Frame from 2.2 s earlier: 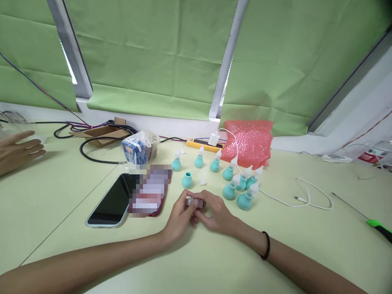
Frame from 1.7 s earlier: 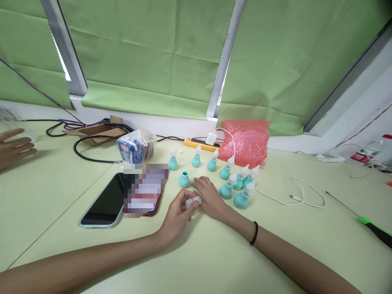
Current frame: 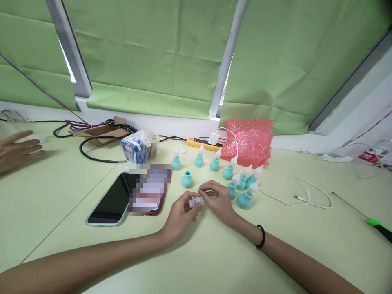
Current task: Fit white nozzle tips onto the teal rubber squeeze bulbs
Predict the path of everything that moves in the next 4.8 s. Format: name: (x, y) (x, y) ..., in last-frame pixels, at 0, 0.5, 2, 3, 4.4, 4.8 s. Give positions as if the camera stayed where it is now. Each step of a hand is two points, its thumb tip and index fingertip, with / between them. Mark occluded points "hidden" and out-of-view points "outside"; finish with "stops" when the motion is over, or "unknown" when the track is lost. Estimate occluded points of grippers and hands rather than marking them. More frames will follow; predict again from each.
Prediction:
right hand: (202, 191)/(199, 192) (203, 193)/(204, 193) (200, 201)/(197, 199) (200, 197)/(199, 196) (199, 200)/(206, 211) (200, 197)/(207, 211)

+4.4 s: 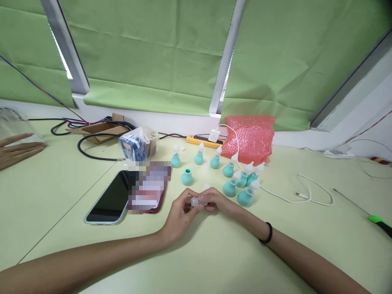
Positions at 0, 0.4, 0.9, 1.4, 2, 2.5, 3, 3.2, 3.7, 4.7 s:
teal rubber squeeze bulb: (187, 178) (187, 178) (187, 178) (188, 178) (189, 193) (193, 218) (191, 215) (191, 214) (190, 214) (188, 211)
clear plastic connector: (197, 202) (198, 203) (203, 193) (204, 191) (208, 194) (209, 210) (204, 212) (202, 213) (200, 210) (196, 206)
left hand: (206, 202)/(203, 201) (206, 204)/(202, 203) (198, 201)/(196, 185) (194, 195)/(199, 174) (191, 202)/(198, 188) (203, 227)/(198, 211) (195, 216)/(192, 219) (194, 218)/(190, 220) (201, 216)/(195, 214) (191, 209)/(187, 212)
right hand: (199, 198)/(206, 209) (200, 195)/(207, 209) (204, 190)/(207, 202) (204, 192)/(207, 197) (208, 193)/(213, 202) (211, 198)/(219, 211) (207, 199)/(217, 213) (204, 202)/(215, 214) (201, 199)/(209, 213) (196, 198)/(208, 211)

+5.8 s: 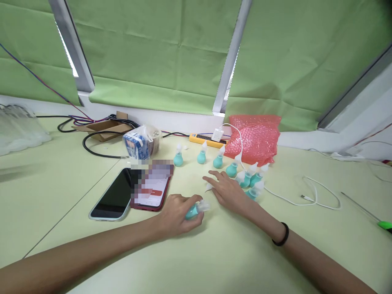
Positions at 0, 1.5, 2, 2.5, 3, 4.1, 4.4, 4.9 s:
teal rubber squeeze bulb: (192, 212) (189, 209) (190, 209) (189, 210) (213, 166) stops
clear plastic connector: (203, 206) (198, 202) (199, 202) (199, 203) (218, 157) stops
white nozzle tip: (208, 187) (205, 199) (205, 198) (206, 200) (221, 151) (219, 154) stops
teal rubber squeeze bulb: (231, 171) (231, 171) (231, 171) (231, 171) (231, 171) (233, 158) (196, 214) (191, 209)
clear plastic connector: (236, 163) (236, 163) (236, 163) (236, 163) hidden (247, 149) (207, 208) (201, 203)
white nozzle tip: (238, 158) (238, 158) (238, 158) (238, 158) hidden (256, 144) (215, 205) (208, 200)
left hand: (200, 212)/(201, 203) (201, 207)/(194, 207) (201, 206)/(194, 206) (202, 208)/(199, 207) (195, 203)/(200, 192) (197, 211)/(202, 192) (204, 220)/(210, 195) (207, 209)/(211, 204)
right hand: (216, 186)/(205, 180) (209, 202)/(218, 200) (209, 205)/(217, 200) (208, 205)/(215, 203) (220, 150)/(220, 155) (246, 149)/(246, 147) (204, 203)/(209, 206) (210, 189)/(220, 213)

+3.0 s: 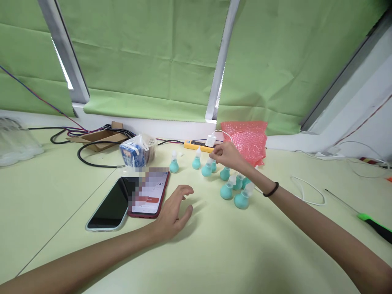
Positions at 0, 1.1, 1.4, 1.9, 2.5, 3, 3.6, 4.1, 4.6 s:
teal rubber squeeze bulb: (225, 175) (222, 162) (192, 217) (187, 212) (186, 214) (185, 216) (187, 218) (184, 213) (187, 218)
clear plastic connector: hidden (233, 154) (201, 210) (196, 207) (196, 208) (196, 211) (198, 210) (192, 200) (193, 201)
white nozzle tip: hidden (240, 149) (208, 206) (203, 202) (203, 203) (203, 204) (205, 199) hidden hidden
left hand: (190, 206)/(195, 195) (193, 214)/(196, 195) (199, 222)/(204, 198) (202, 211)/(205, 207) (199, 214)/(202, 206) (198, 217)/(202, 207) (199, 218)/(201, 206) (194, 202)/(196, 197) (195, 202)/(197, 194)
right hand: (212, 155)/(213, 160) (233, 154)/(233, 152) (199, 205)/(204, 208) (204, 192)/(214, 214) (203, 193)/(217, 210) (204, 195)/(217, 209) (205, 192)/(215, 203) (202, 201)/(209, 207) (202, 205)/(199, 202)

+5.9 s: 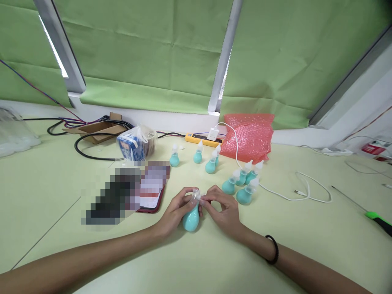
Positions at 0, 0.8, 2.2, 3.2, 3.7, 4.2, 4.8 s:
teal rubber squeeze bulb: (191, 220) (189, 214) (184, 207) (182, 202) (184, 205) (189, 219) (195, 221)
clear plastic connector: (195, 198) (194, 201) (193, 197) (190, 191) (194, 194) (203, 213) (206, 216)
left hand: (198, 200)/(200, 193) (198, 204)/(199, 192) (195, 203)/(195, 191) (194, 198)/(191, 187) (195, 198)/(198, 192) (205, 221)/(204, 214) (207, 226)/(205, 226)
right hand: (203, 202)/(199, 202) (203, 202)/(200, 205) (204, 203)/(204, 207) (210, 190)/(209, 193) (214, 190)/(212, 195) (197, 215)/(214, 222) (200, 209)/(215, 222)

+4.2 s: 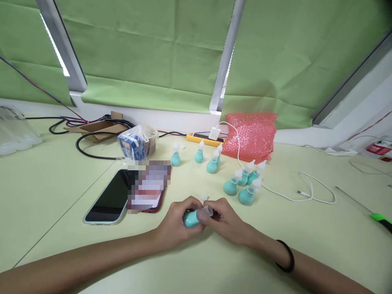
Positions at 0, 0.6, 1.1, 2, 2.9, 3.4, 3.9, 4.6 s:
teal rubber squeeze bulb: (190, 219) (196, 222) (192, 207) (193, 193) (192, 190) stops
teal rubber squeeze bulb: (230, 187) (230, 187) (230, 187) (230, 187) (223, 172) (196, 252) (197, 265) (191, 237)
white nozzle tip: (239, 174) (239, 174) (239, 174) (239, 174) (244, 170) (219, 233) (221, 219) hidden
left hand: (206, 222)/(205, 215) (209, 227)/(207, 226) (201, 210)/(202, 202) (192, 198)/(195, 188) (204, 246)/(211, 237) (217, 254)/(215, 258) (216, 276)/(210, 272) (199, 212)/(203, 218)
right hand: (199, 215)/(215, 223) (202, 210)/(217, 222) (206, 207)/(223, 209) (206, 200)/(212, 193) (236, 171)/(239, 166) (205, 235)/(216, 239) (207, 196)/(218, 216) (210, 204)/(210, 200)

